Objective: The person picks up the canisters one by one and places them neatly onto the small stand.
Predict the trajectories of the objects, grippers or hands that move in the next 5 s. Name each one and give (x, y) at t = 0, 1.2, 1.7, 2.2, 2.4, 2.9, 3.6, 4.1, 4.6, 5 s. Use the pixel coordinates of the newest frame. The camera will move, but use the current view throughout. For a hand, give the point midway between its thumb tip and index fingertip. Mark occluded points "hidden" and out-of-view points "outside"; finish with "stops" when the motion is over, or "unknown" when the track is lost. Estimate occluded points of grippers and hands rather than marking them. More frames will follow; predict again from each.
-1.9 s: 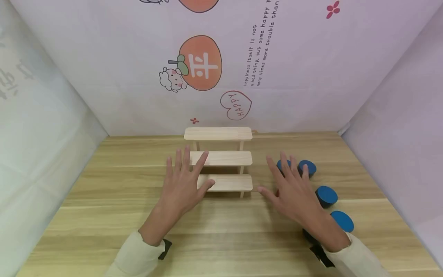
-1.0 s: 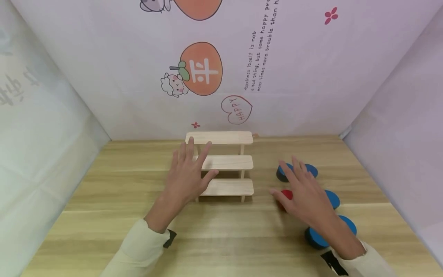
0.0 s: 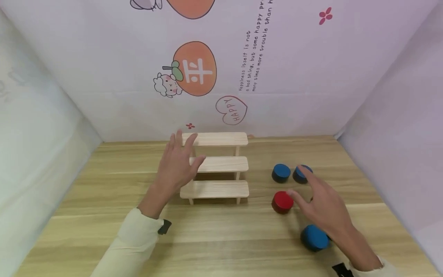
round blue canister: (340, 229) (340, 229) (340, 229) (340, 229) (340, 229) (340, 229) (340, 229) (337, 227) (334, 215) (321, 201)
left hand: (204, 145) (189, 135) stops
right hand: (297, 179) (319, 186) (333, 189) (341, 195) (346, 198) (354, 215) (344, 225) (340, 225) (342, 214) (336, 201)

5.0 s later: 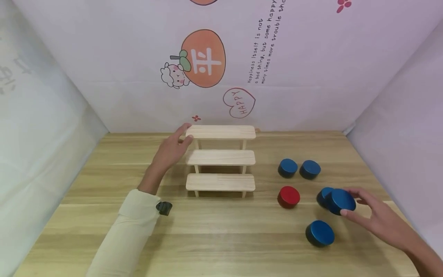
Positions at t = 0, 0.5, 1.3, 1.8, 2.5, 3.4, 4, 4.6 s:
round blue canister: (341, 202) (328, 185) (298, 159) (278, 149) (253, 134) (226, 128) (211, 126) (201, 127)
right hand: (345, 199) (334, 182) (304, 156) (283, 145) (258, 130) (231, 126) (215, 123) (204, 125)

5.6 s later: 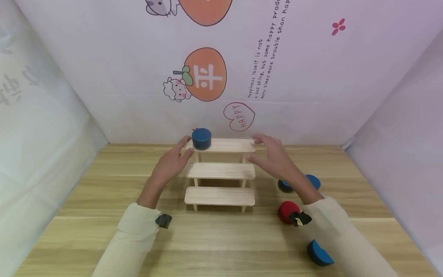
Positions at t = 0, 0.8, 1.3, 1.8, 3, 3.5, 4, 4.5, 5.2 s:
right hand: (254, 146) (271, 156) (282, 164) (297, 176) (328, 191) (342, 198) (349, 205) (343, 210) (334, 211)

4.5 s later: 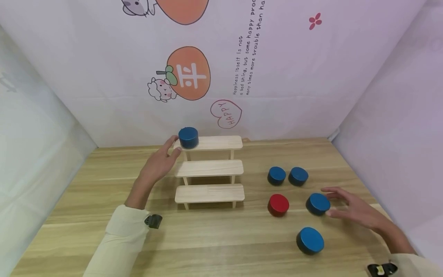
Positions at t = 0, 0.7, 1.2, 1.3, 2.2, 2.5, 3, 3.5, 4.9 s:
round blue canister: (318, 204) (317, 205) (313, 196) (312, 193) (296, 171) (289, 165) (277, 157) (273, 154) (234, 133)
right hand: (329, 200) (320, 202) (317, 192) (317, 189) (303, 166) (295, 161) (283, 154) (279, 150) (238, 130)

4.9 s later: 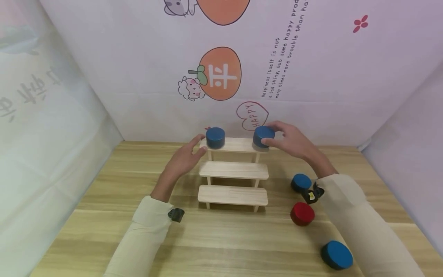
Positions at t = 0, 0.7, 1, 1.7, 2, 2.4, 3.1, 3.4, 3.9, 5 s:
round blue canister: (264, 137) (251, 139) stops
left hand: (209, 141) (209, 140) (209, 140) (209, 141) (210, 144) (209, 148) (211, 155) (212, 159) (209, 163) (208, 165)
right hand: (267, 134) (255, 136) (255, 136) (279, 140) (288, 147) (295, 158) (312, 181) (322, 191) (337, 205) (359, 236)

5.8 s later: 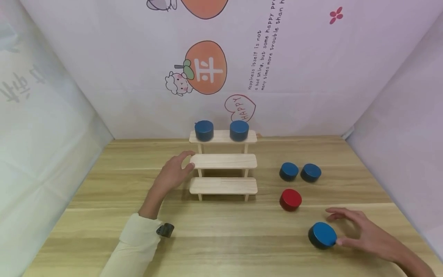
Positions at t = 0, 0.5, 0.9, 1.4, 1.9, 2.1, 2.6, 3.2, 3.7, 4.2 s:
round blue canister: (323, 235) (323, 235) (320, 236) (313, 223) (307, 208) (302, 202) (284, 188) (263, 172) (252, 164) (232, 158)
right hand: (335, 224) (328, 231) (324, 233) (318, 220) (312, 204) (308, 198) (290, 184) (270, 169) (258, 161) (237, 156)

